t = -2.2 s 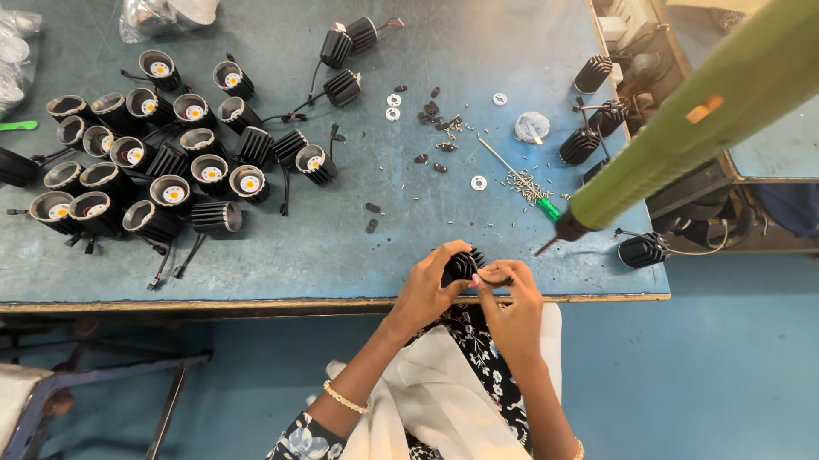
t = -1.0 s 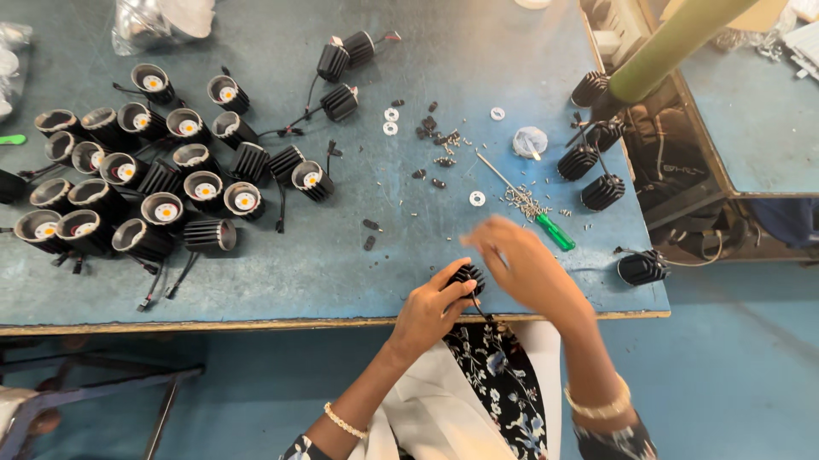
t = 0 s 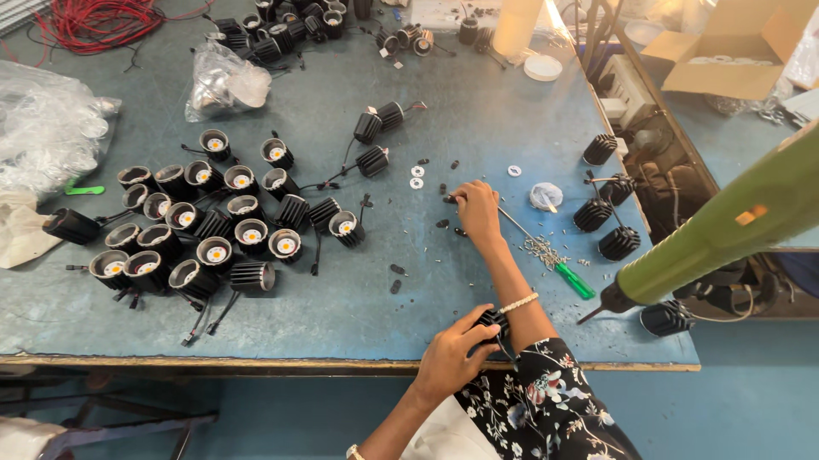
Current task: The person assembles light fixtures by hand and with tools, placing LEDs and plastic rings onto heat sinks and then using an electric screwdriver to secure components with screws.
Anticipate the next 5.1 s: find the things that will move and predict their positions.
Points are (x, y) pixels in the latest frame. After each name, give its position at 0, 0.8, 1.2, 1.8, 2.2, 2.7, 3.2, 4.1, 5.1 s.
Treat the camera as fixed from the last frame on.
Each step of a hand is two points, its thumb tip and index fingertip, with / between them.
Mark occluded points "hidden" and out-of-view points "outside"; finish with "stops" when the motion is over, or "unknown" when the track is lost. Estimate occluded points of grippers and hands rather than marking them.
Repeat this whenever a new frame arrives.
small black plastic clip: (450, 199) (458, 207) (501, 311) (502, 320) (500, 322) hidden hidden hidden hidden
left hand: (496, 348)/(492, 329) (498, 345)/(492, 327) (496, 348)/(497, 328) (497, 342)/(493, 342) (497, 344)/(498, 341) (497, 343)/(494, 342) (495, 331)/(499, 318) stops
right hand: (458, 197)/(454, 195) (461, 207)/(465, 204) (508, 311)/(504, 303) (511, 325)/(511, 317) (507, 335)/(506, 327) (512, 334)/(505, 329) (508, 334)/(504, 331) (482, 274)/(474, 261) (478, 214)/(479, 212)

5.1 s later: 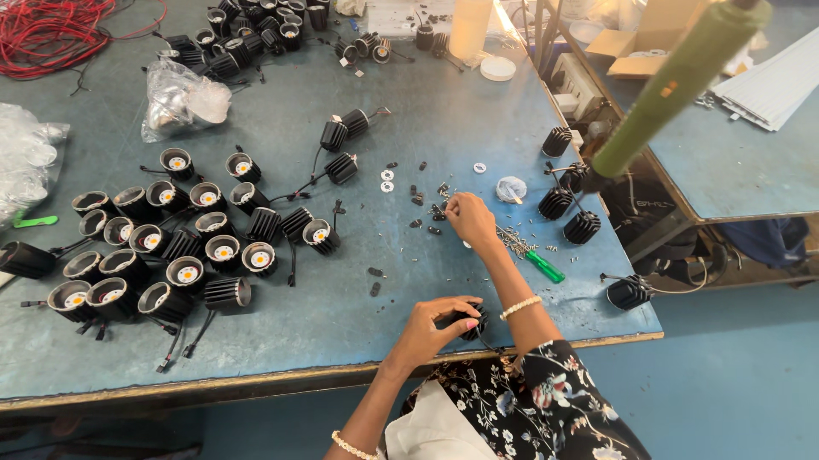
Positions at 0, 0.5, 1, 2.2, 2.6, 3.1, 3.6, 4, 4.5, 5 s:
green electric screwdriver: (668, 92) (668, 92) (622, 145) (690, 124) (693, 115) (711, 136) (655, 159) (663, 203) (588, 223) (570, 234)
small metal screw: hidden (479, 253) (514, 269) (543, 285) (534, 281) (541, 285) (547, 272) (521, 299) (484, 312) (484, 315)
right hand: (448, 214)/(450, 211) (482, 247)/(478, 241) (511, 269)/(512, 265) (539, 292)/(545, 289) (531, 287)/(540, 283) (543, 290)/(546, 288) (622, 221)/(621, 161) (665, 240)/(597, 227) (600, 253)/(553, 249) (569, 270)/(535, 251)

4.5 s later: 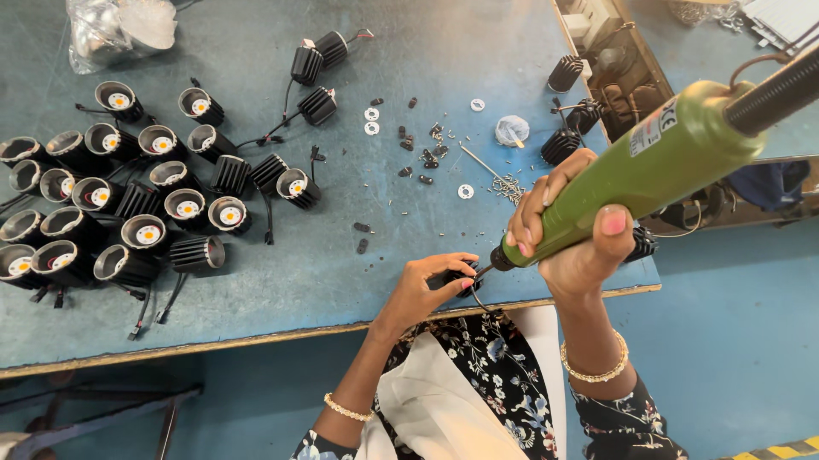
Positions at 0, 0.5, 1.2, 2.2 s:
green electric screwdriver: (621, 179) (590, 186) (596, 166) (595, 179)
right hand: (619, 214)/(557, 205) (581, 234)/(537, 207) (600, 201)/(552, 186) (595, 226)/(550, 201)

